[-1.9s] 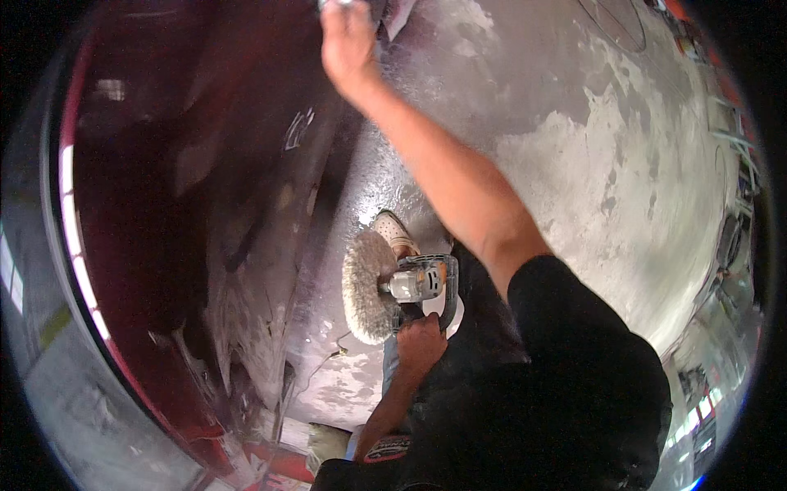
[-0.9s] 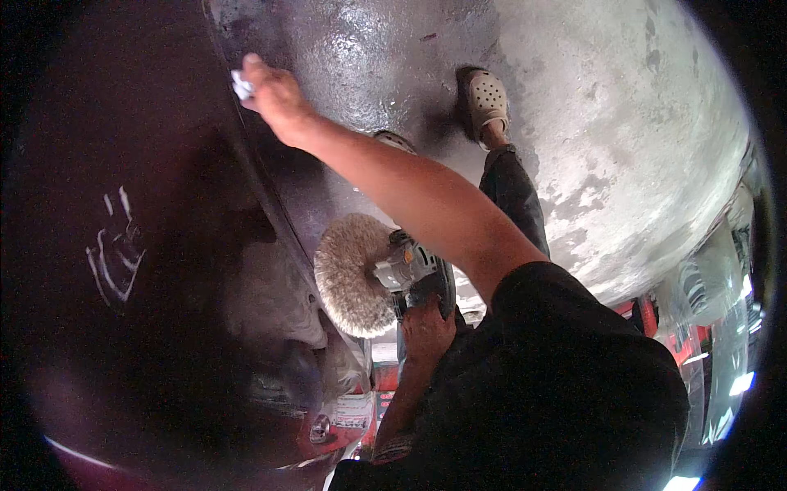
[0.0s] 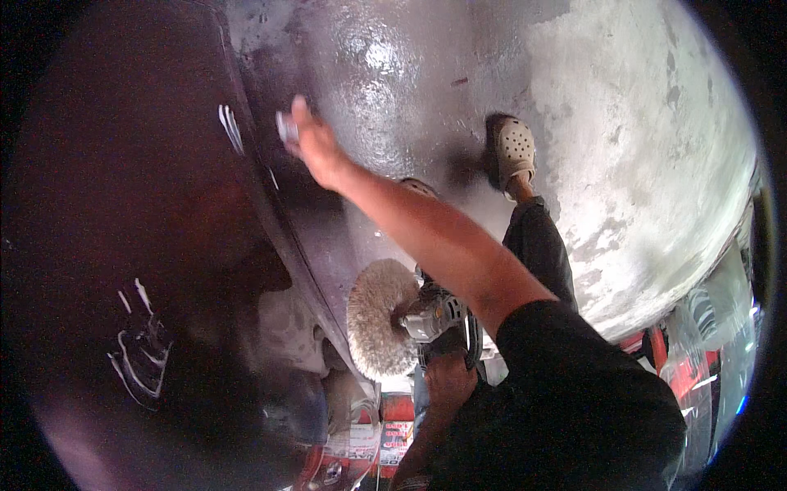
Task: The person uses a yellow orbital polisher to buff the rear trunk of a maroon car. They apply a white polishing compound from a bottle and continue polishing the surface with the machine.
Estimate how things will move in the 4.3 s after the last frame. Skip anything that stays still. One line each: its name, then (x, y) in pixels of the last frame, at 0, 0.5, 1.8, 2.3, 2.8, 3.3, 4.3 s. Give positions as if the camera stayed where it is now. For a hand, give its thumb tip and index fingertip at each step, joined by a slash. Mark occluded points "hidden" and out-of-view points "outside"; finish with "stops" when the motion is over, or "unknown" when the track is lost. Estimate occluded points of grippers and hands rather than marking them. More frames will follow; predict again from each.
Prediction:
yellow polisher with wool pad: (430, 319) (436, 307) (429, 299) (412, 323) (419, 306) hidden hidden
left hand: (472, 363)/(462, 350) (472, 357)/(463, 344) (464, 347)/(455, 337) (467, 341)/(457, 328) (467, 338)/(457, 330) (465, 328)/(453, 315) (478, 342)/(460, 332)
right hand: (293, 100)/(278, 122) (273, 12)/(250, 38) (172, 42)/(182, 66) (256, 342)/(229, 259) (231, 193)/(242, 179) (270, 487)/(190, 454) (98, 378)/(34, 250)

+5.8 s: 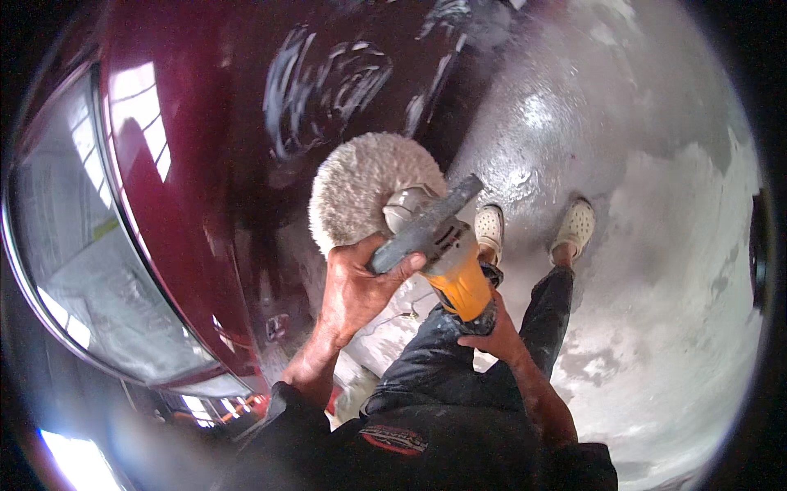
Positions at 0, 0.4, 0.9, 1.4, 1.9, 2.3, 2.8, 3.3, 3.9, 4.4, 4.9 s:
yellow polisher with wool pad: (445, 253) (422, 260) (434, 239) (464, 183) (497, 133) (506, 106) (511, 97) (491, 145) (500, 117) (472, 184) (504, 110)
left hand: (420, 260)/(399, 251) (423, 240)/(405, 231) (435, 210)/(428, 192) (463, 136)/(449, 122) (500, 81)/(482, 64) (515, 51)/(498, 34) (523, 47)/(505, 31) (508, 99)/(493, 86) (517, 75)/(501, 60) (486, 143)/(473, 132) (522, 73)/(507, 58)
right hand: (463, 344)/(488, 283) (420, 346)/(438, 308) (426, 325)/(435, 301) (452, 274)/(460, 255) (490, 225)/(494, 215) (500, 188)/(499, 183) (501, 176)/(499, 174) (485, 217)/(479, 217) (493, 190)/(485, 193) (468, 249)/(459, 253) (492, 180)/(484, 187)

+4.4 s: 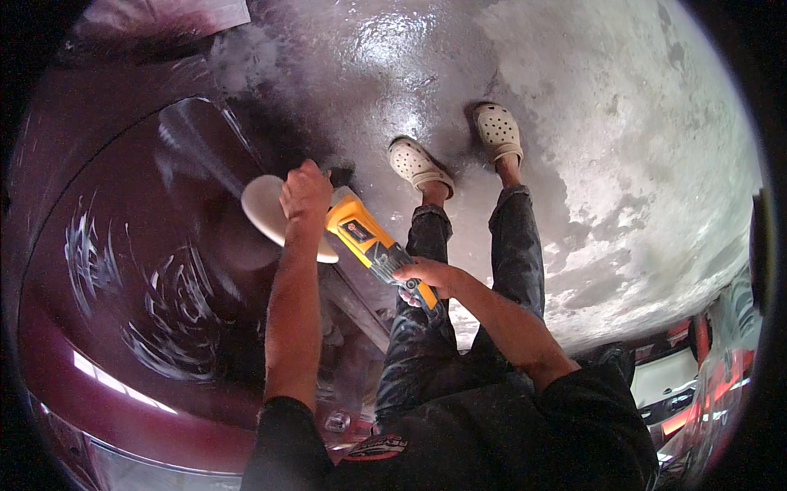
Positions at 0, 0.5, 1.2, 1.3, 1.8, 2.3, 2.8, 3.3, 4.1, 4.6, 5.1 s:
yellow polisher with wool pad: (348, 218) (301, 144) (302, 147) (297, 142) (330, 178) (306, 137) (348, 204) (332, 179) (317, 152) (333, 183) (366, 237)
left hand: (327, 171)/(309, 172) (283, 89)/(261, 91) (283, 92)/(267, 93) (276, 86)/(261, 89) (304, 124)/(292, 125) (289, 91)/(271, 90) (332, 160)/(319, 159) (314, 135)/(299, 132) (299, 101)/(279, 100) (312, 134)/(296, 132) (347, 196)/(339, 195)
right hand: (394, 274)/(393, 278) (351, 213)/(354, 220) (353, 213)/(348, 225) (350, 209)/(345, 221) (374, 233)/(374, 242) (351, 200)/(349, 210) (384, 254)/(385, 265) (372, 233)/(372, 244) (358, 211)/(358, 223) (374, 238)/(375, 248) (399, 282)/(399, 291)

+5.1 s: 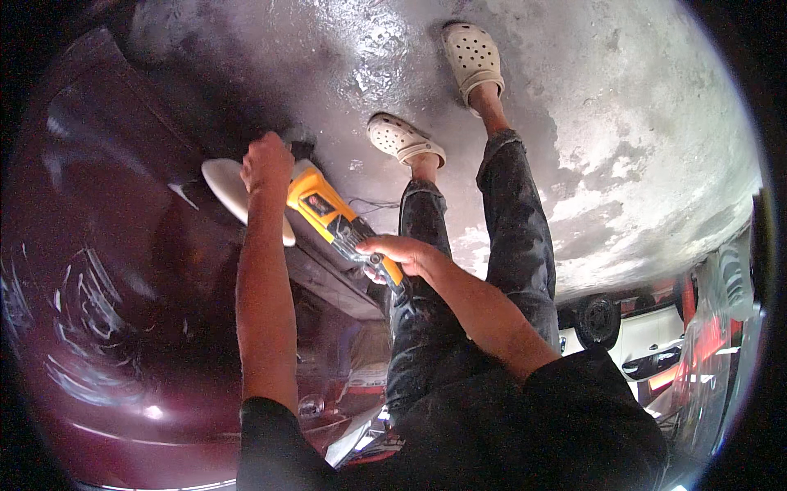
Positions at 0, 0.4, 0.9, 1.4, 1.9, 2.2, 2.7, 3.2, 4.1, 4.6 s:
yellow polisher with wool pad: (311, 195) (324, 211) (270, 155) (195, 66) (314, 207) (341, 238) (278, 173) (190, 67) (77, 136) hidden
left hand: (284, 146)/(274, 147) (292, 164)/(285, 163) (238, 102)/(218, 109) (165, 24)/(141, 34) (280, 163)/(263, 166) (312, 200)/(296, 203) (240, 126)/(222, 134) (157, 23)/(139, 37) unknown
right hand: (357, 249)/(359, 258) (369, 263)/(369, 271) (333, 220)/(338, 230) (268, 133)/(281, 141) (367, 260)/(373, 267) (392, 280)/(396, 287) (346, 236)/(352, 236) (269, 138)/(288, 139) (209, 218)/(219, 185) (153, 317)/(150, 260)

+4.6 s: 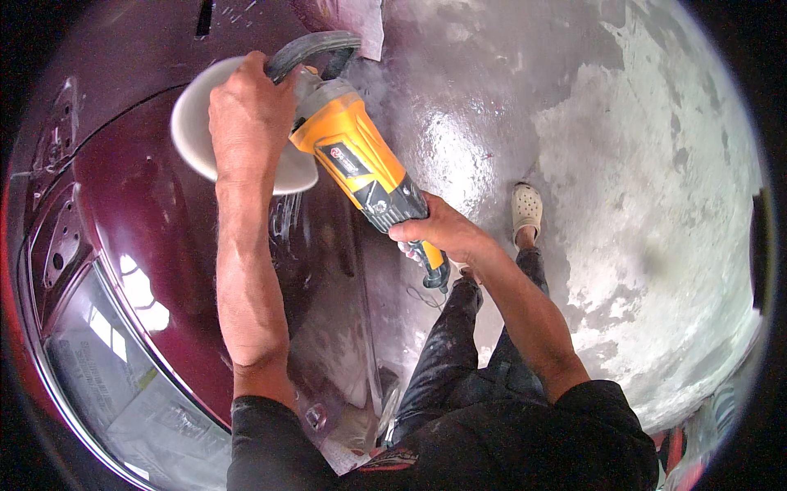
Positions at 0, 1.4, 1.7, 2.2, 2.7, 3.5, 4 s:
yellow polisher with wool pad: (337, 137) (214, 197) (201, 202) (252, 189) (207, 237) (232, 251) (262, 233)
left hand: (295, 70)/(268, 67) (121, 193)/(98, 201) (106, 198)/(92, 207) (164, 178)/(150, 186) (119, 257)/(109, 269) (150, 272)/(138, 286) (183, 274)/(164, 282)
right hand: (391, 234)/(390, 218) (332, 307)/(331, 236) (322, 316)/(321, 243) (351, 304)/(348, 243) (336, 332)/(332, 256) (363, 335)/(357, 261) (387, 315)/(383, 246)

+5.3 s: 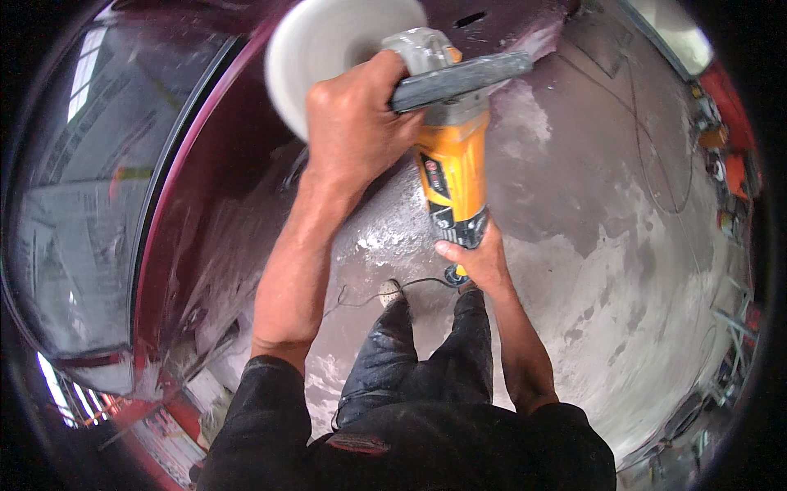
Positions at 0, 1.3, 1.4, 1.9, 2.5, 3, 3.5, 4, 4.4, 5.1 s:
yellow polisher with wool pad: (448, 133) (413, 173) (437, 156) (364, 242) (392, 209) (440, 161) (431, 172) (411, 197) (368, 240) (421, 183)
left hand: (412, 98)/(401, 83) (364, 158)/(342, 148) (408, 125)/(385, 112) (336, 232)/(328, 225) (379, 190)/(380, 178) (445, 126)/(450, 109) (435, 137)/(443, 124) (424, 164)/(427, 154) (380, 209)/(381, 198) (438, 156)/(438, 147)
right hand: (437, 246)/(459, 210) (416, 265)/(442, 225) (427, 251)/(451, 214) (368, 320)/(382, 285) (381, 295)/(394, 262) (416, 249)/(424, 222) (398, 250)/(406, 228) (389, 263)/(390, 254) (357, 294)/(355, 288) (395, 234)/(393, 233)

